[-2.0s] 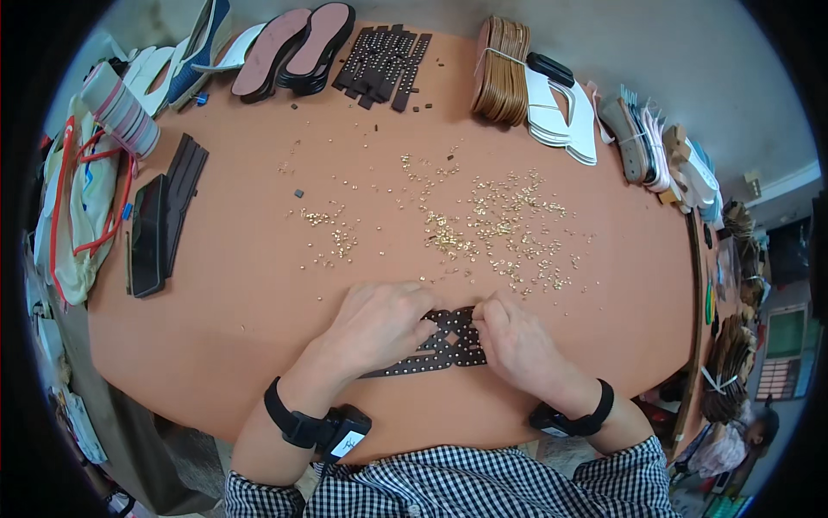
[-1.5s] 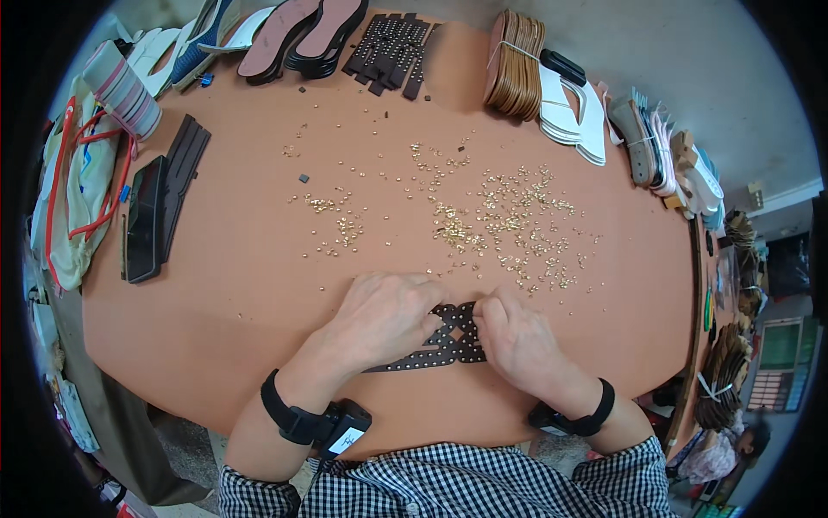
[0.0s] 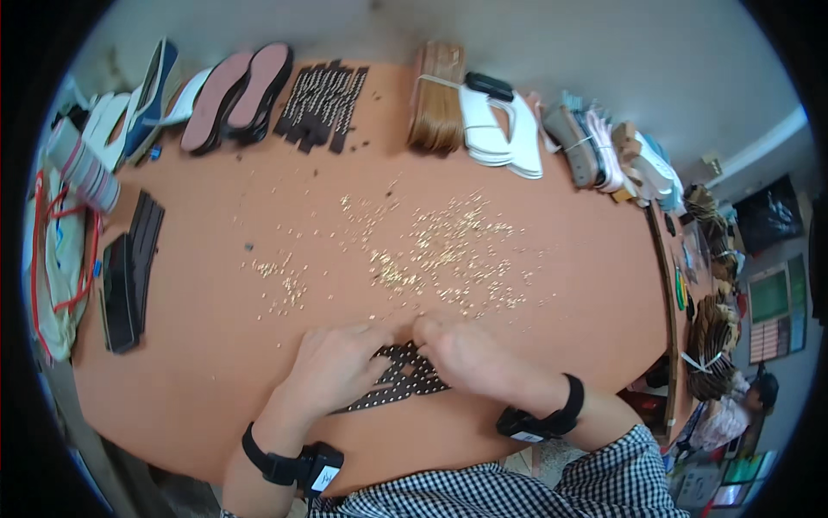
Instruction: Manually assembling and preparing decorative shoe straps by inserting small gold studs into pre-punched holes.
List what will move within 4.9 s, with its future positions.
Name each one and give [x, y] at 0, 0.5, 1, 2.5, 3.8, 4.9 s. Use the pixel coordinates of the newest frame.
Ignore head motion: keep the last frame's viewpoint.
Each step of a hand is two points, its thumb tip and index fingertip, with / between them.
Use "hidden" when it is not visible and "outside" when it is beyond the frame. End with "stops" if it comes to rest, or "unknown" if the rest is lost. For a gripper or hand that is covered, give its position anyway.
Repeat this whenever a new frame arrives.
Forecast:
right hand: [424, 350]/[425, 341] [505, 263]/[500, 255] [519, 263]/[512, 261] [484, 292]/[487, 288] [446, 338]/[454, 331] [504, 285]/[503, 279]

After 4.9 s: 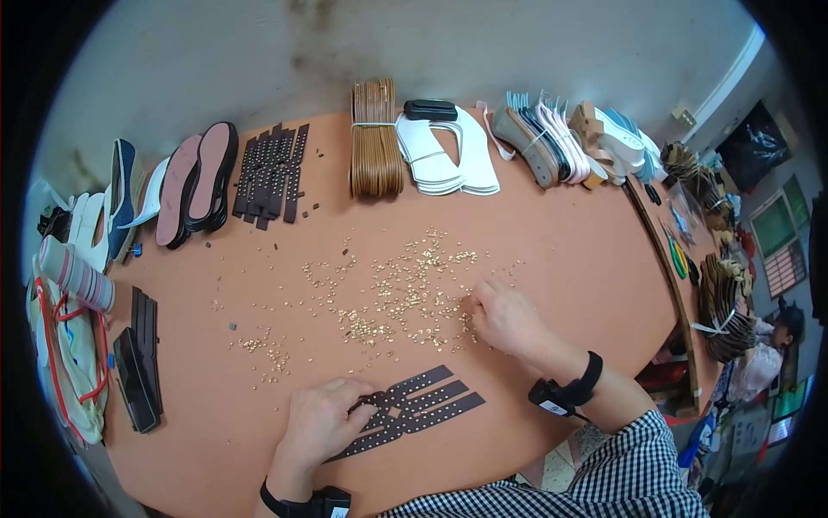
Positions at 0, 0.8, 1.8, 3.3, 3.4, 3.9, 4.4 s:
right hand: [481, 307]/[480, 301] [473, 302]/[468, 296] [473, 302]/[467, 297] [445, 287]/[446, 282] [444, 285]/[445, 282] [450, 284]/[455, 278] [443, 373]/[441, 367]

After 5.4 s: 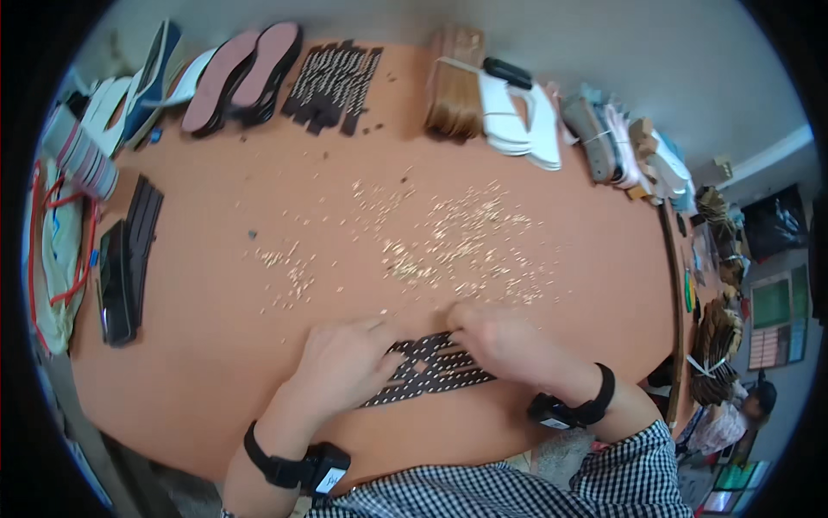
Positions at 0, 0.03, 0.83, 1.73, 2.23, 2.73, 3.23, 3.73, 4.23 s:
left hand: [401, 351]/[404, 334] [398, 354]/[401, 336] [388, 363]/[387, 347] [390, 364]/[388, 349] [390, 363]/[388, 347] stops
right hand: [460, 338]/[460, 330] [458, 337]/[459, 330] [506, 252]/[505, 250] [519, 235]/[517, 231] [522, 229]/[518, 225] [514, 235]/[507, 228] [507, 246]/[486, 226] [504, 214]/[502, 211] [507, 214]/[502, 211]

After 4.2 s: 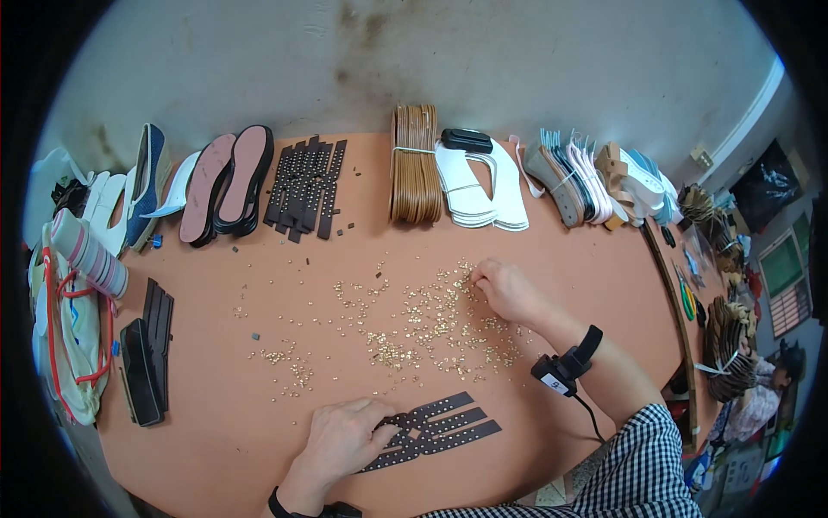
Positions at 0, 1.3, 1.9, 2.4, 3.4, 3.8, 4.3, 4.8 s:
right hand: [482, 282]/[478, 280] [450, 400]/[449, 394] [451, 401]/[450, 396] [453, 403]/[449, 397] [454, 408]/[448, 400] [443, 405]/[443, 396] [439, 400]/[442, 392] [474, 345]/[471, 339]

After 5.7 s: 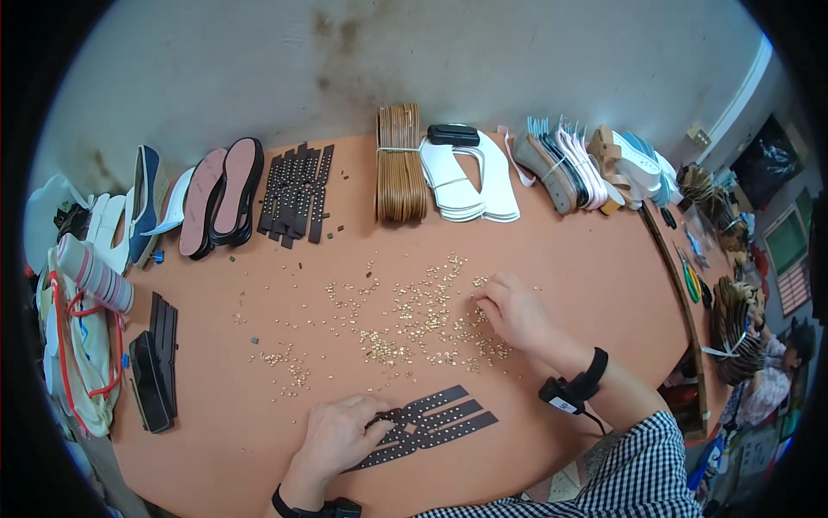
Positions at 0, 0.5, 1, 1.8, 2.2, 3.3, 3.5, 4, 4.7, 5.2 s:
right hand: [484, 303]/[480, 296] [471, 291]/[466, 289] [470, 286]/[464, 283] [471, 295]/[464, 290] [468, 296]/[462, 291] [466, 296]/[470, 288] [466, 306]/[470, 300] [439, 400]/[438, 392] [431, 400]/[431, 391] [426, 396]/[428, 389]

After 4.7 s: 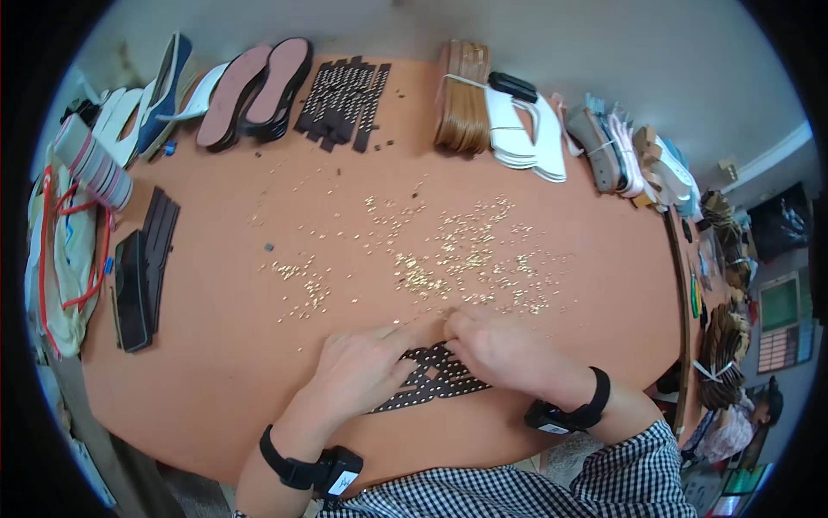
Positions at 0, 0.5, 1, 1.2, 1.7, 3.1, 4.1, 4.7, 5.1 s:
right hand: [454, 345]/[455, 336] [447, 341]/[449, 334] [521, 241]/[522, 240] [519, 235]/[519, 235] [522, 235]/[522, 232] [521, 270]/[522, 265] [524, 248]/[528, 243] [458, 348]/[458, 337] [457, 351]/[460, 343]

